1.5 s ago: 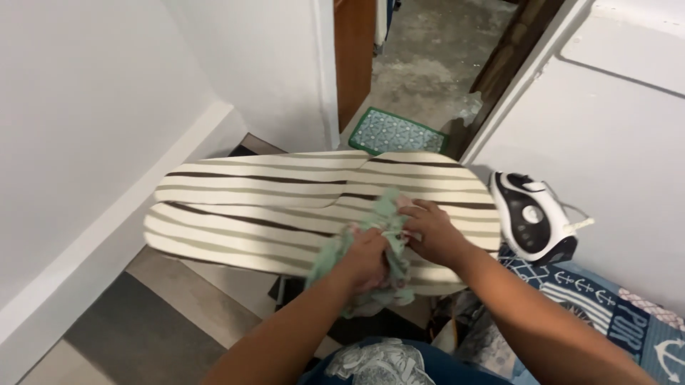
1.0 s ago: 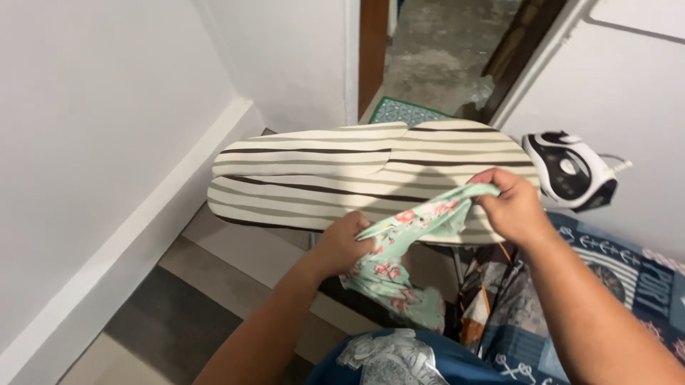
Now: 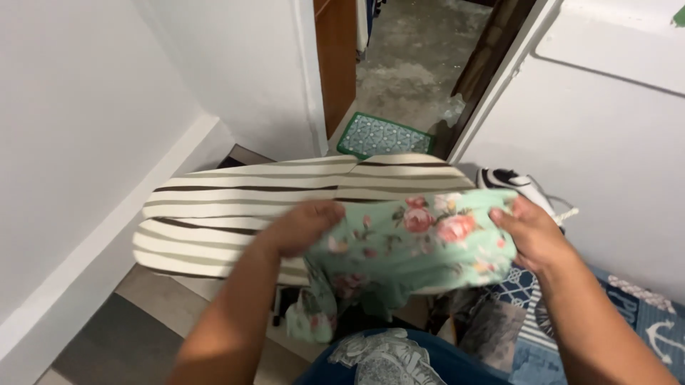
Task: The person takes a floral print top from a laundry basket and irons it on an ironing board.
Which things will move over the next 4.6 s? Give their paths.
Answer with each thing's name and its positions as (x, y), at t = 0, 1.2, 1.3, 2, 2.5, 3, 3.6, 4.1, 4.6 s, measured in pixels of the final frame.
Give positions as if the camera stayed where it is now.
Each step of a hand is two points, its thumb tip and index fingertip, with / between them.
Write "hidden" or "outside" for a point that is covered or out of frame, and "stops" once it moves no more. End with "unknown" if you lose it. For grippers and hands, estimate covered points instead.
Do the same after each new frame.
mint green floral top: (407, 251) (383, 221) (385, 225) (377, 218) (371, 218) (377, 225) (374, 231) (380, 229) (368, 242)
black and white clothes iron: (519, 192) (519, 192) (519, 192) (519, 192) (512, 203) (475, 199) (433, 199) (473, 213) (379, 211)
left hand: (341, 210)/(351, 221) (339, 184)/(327, 183) (355, 195)/(351, 192) (397, 275)/(406, 268) (428, 239)/(431, 209) (394, 225)/(381, 190) (398, 229)/(380, 191) (394, 228)/(381, 191) (321, 200)/(310, 203)
right hand: (490, 212)/(482, 203) (439, 220)/(443, 213) (441, 219)/(449, 212) (445, 224)/(453, 218) (508, 180)/(530, 182) (467, 176)/(489, 183) (422, 175)/(441, 180) (467, 187)/(489, 194) (373, 208)/(382, 191)

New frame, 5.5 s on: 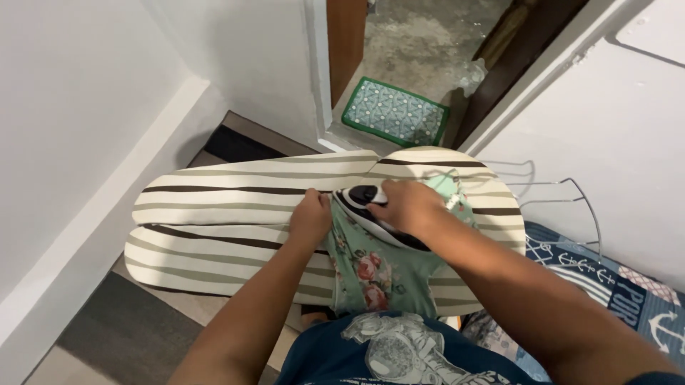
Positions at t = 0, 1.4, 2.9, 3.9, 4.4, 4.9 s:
mint green floral top: (385, 248) (387, 235) (396, 237) (402, 238) stops
black and white clothes iron: (387, 216) (460, 214) (487, 224) (469, 275) (469, 283) (505, 291)
left hand: (326, 195)/(319, 200) (419, 291)/(423, 287) (412, 232)/(415, 203) (395, 219)/(404, 199) stops
right hand: (369, 208)/(388, 193) (446, 204)/(461, 189) (479, 199)/(503, 199) (463, 264)/(482, 259) (464, 275)/(483, 269) (500, 269)/(527, 276)

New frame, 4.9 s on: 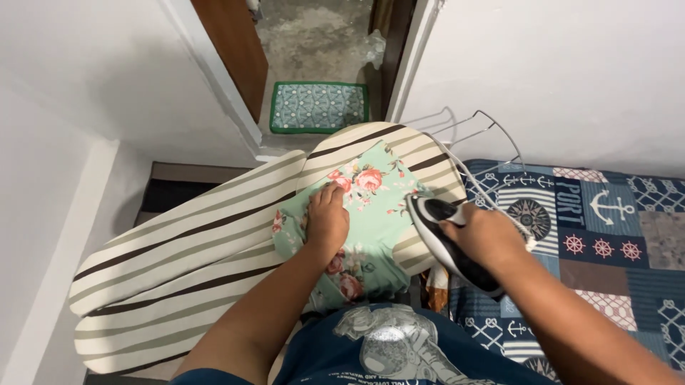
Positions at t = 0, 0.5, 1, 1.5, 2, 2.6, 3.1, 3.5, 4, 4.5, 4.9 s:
mint green floral top: (353, 225) (340, 227) (343, 223) (347, 234) (365, 241) (340, 269) (318, 331) (329, 320) (338, 225) (339, 223) (332, 237)
black and white clothes iron: (455, 242) (407, 198) (427, 178) (492, 168) (474, 170) stops
left hand: (341, 209)/(342, 190) (359, 216)/(343, 191) (325, 195)/(304, 177) (318, 219)/(305, 211) (345, 190)/(351, 198) (290, 247)/(299, 247) (133, 370)/(154, 347) (95, 345)/(126, 316) (233, 210)/(222, 204) (253, 257)/(255, 259) (207, 270)/(229, 250)
right hand: (442, 224)/(468, 221) (394, 188)/(412, 179) (407, 161)/(428, 154) (472, 146)/(493, 149) (437, 178)/(437, 177) (343, 301)/(345, 290) (416, 276)/(400, 282) (474, 205)/(470, 185) (381, 155)/(386, 136) (401, 186)/(406, 174) (418, 174)/(404, 176)

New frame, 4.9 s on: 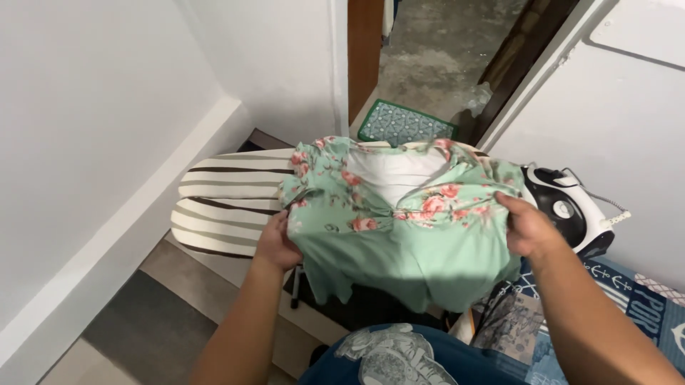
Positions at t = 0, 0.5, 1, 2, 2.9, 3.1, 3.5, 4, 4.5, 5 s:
mint green floral top: (398, 225) (395, 246) (376, 230) (410, 86) (388, 219) (388, 227) (384, 223) (391, 222) (396, 226) (390, 238)
left hand: (288, 211)/(309, 203) (259, 180)/(289, 177) (241, 170)/(263, 172) (258, 78)/(288, 67) (302, 257)/(306, 254) (288, 273)/(292, 266) (287, 236)/(274, 237) (286, 225)/(272, 218) (316, 184)/(305, 176) (350, 166)/(338, 169)
right hand: (498, 196)/(481, 196) (520, 187)/(497, 188) (530, 191)/(521, 192) (561, 72)/(518, 52) (488, 252)/(489, 252) (494, 267)/(494, 267) (483, 237)/(499, 245) (486, 218)/(492, 216) (463, 167)/(470, 167) (441, 151)/(443, 152)

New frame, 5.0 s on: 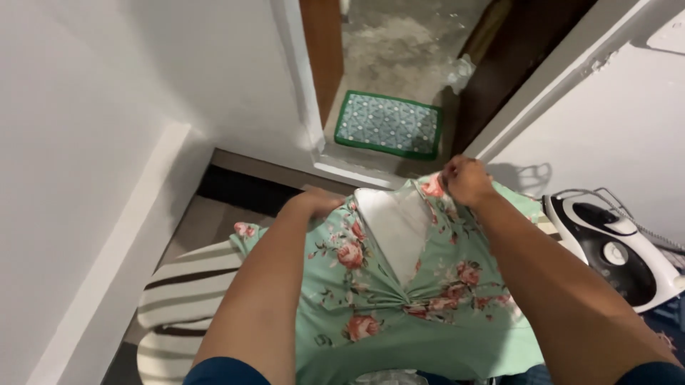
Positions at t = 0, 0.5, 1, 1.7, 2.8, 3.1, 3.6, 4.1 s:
mint green floral top: (401, 283) (403, 280) (402, 288) (398, 286) (382, 281) (388, 291) stops
black and white clothes iron: (614, 252) (614, 252) (614, 252) (614, 252) (625, 259) (520, 283) (476, 253) (461, 252)
left hand: (340, 199)/(325, 200) (322, 176)/(316, 176) (401, 226)/(393, 227) (416, 211)/(397, 207) (419, 200)/(405, 211) (427, 174)/(421, 186) (417, 174)/(411, 177) (415, 173)/(413, 175)
right hand: (448, 171)/(450, 169) (481, 158)/(484, 161) (516, 239)/(531, 244) (519, 296)/(527, 290) (618, 241)/(648, 240) (512, 274)/(527, 262) (465, 228)/(486, 231) (452, 227)/(475, 223)

